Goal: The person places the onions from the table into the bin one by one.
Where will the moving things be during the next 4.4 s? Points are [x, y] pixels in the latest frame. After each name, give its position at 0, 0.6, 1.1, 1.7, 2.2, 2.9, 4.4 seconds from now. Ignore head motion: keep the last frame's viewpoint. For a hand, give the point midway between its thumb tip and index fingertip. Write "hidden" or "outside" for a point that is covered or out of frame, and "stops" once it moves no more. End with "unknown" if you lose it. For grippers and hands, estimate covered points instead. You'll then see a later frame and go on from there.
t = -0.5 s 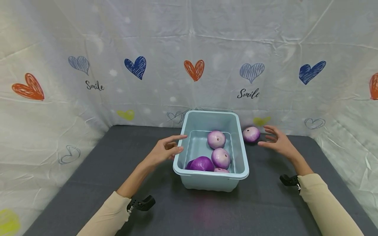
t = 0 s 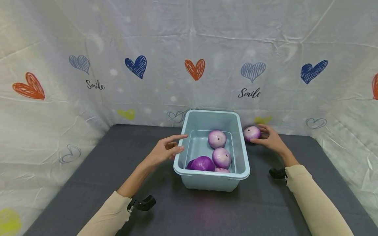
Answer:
purple onion: [252, 134] [251, 134] [253, 134] [256, 132] [258, 131] [256, 127] [228, 121]
right hand: [242, 132] [239, 132] [242, 131] [246, 131] [247, 129] [245, 125] [220, 119]

